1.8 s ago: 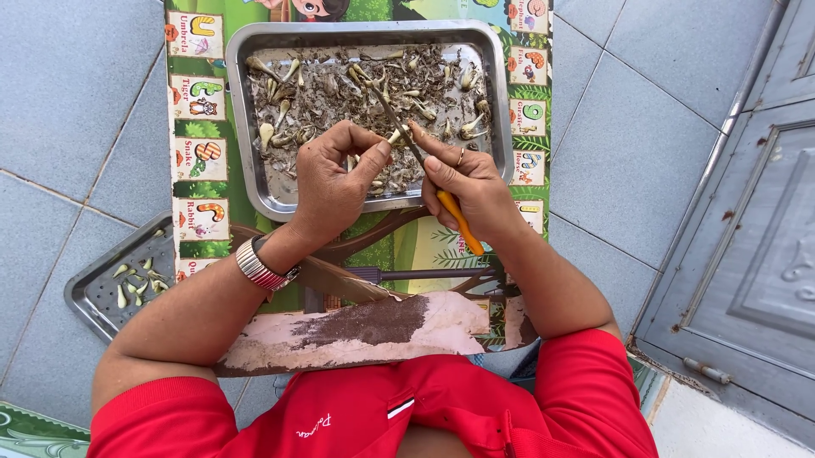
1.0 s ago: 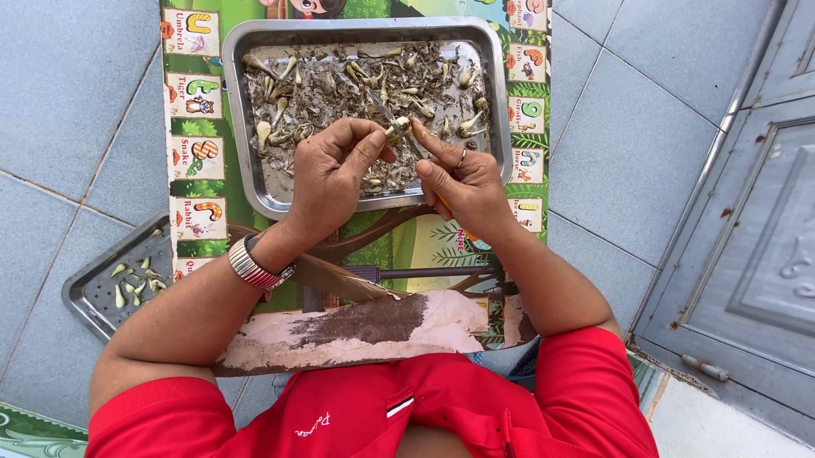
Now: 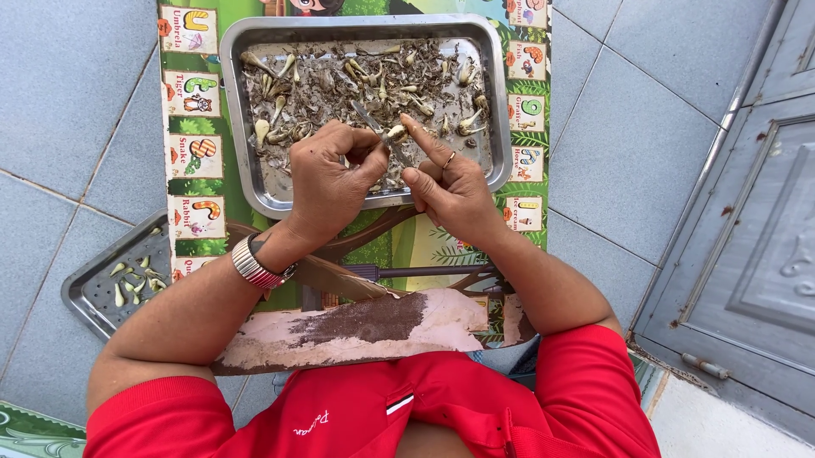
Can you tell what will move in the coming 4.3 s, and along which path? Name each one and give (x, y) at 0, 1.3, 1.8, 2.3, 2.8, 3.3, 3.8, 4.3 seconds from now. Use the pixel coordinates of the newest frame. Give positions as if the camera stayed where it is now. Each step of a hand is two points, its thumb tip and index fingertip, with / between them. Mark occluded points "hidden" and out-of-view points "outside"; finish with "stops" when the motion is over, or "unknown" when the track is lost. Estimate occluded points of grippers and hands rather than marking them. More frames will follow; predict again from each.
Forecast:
small knife with orange handle: (409, 164) (417, 175) (423, 175) (429, 158) (423, 160) (413, 164) (416, 163) (440, 148)
right hand: (408, 172)/(404, 124) (411, 169)/(400, 127) (420, 161)/(405, 126) (422, 160)/(410, 125) (417, 162)/(405, 127) (409, 176)/(402, 139) (416, 171)/(412, 121) (432, 153)/(423, 119)

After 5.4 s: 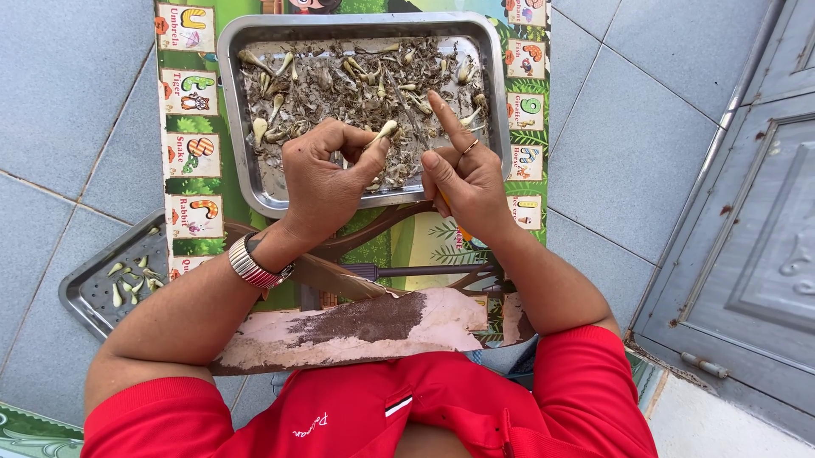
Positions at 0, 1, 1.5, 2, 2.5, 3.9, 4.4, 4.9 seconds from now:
small knife with orange handle: (432, 162) (422, 171) (422, 168) (414, 161) (420, 162) (402, 162) (420, 167) (453, 142)
small pale shallot bulb: (386, 131) (373, 116) (375, 115) (390, 127) (393, 134) (385, 143) (386, 150) (381, 134)
left hand: (385, 140)/(380, 140) (372, 126)/(369, 127) (373, 124)/(372, 124) (390, 140)/(388, 142) (393, 143)/(392, 144) (378, 162)/(380, 159) (387, 168)/(385, 162) (366, 146)/(368, 153)
right hand: (430, 153)/(433, 95) (420, 160)/(405, 121) (420, 161)/(407, 120) (415, 169)/(413, 112) (420, 168)/(413, 119) (406, 177)/(400, 122) (414, 164)/(399, 129) (457, 125)/(441, 96)

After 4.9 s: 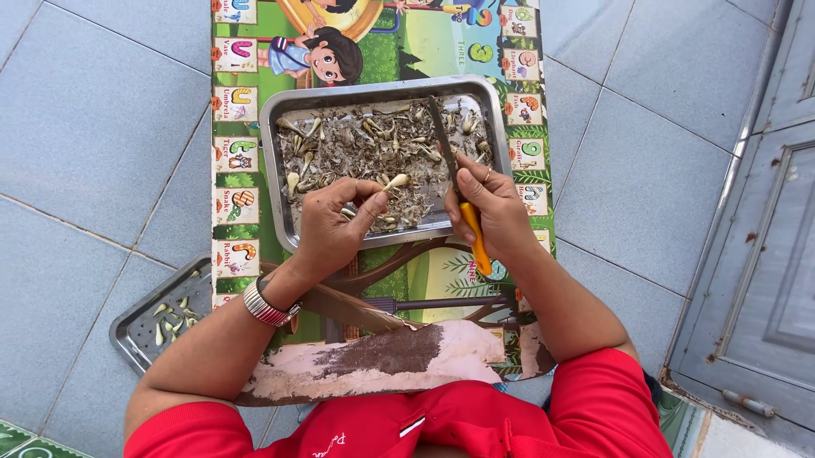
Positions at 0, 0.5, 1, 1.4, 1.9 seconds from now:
small knife with orange handle: (460, 186) (435, 219) (432, 220) (422, 218) (430, 217)
right hand: (462, 171)/(447, 147) (431, 200)/(408, 182) (431, 206)/(421, 158) (416, 218)/(407, 174) (423, 212)/(411, 173)

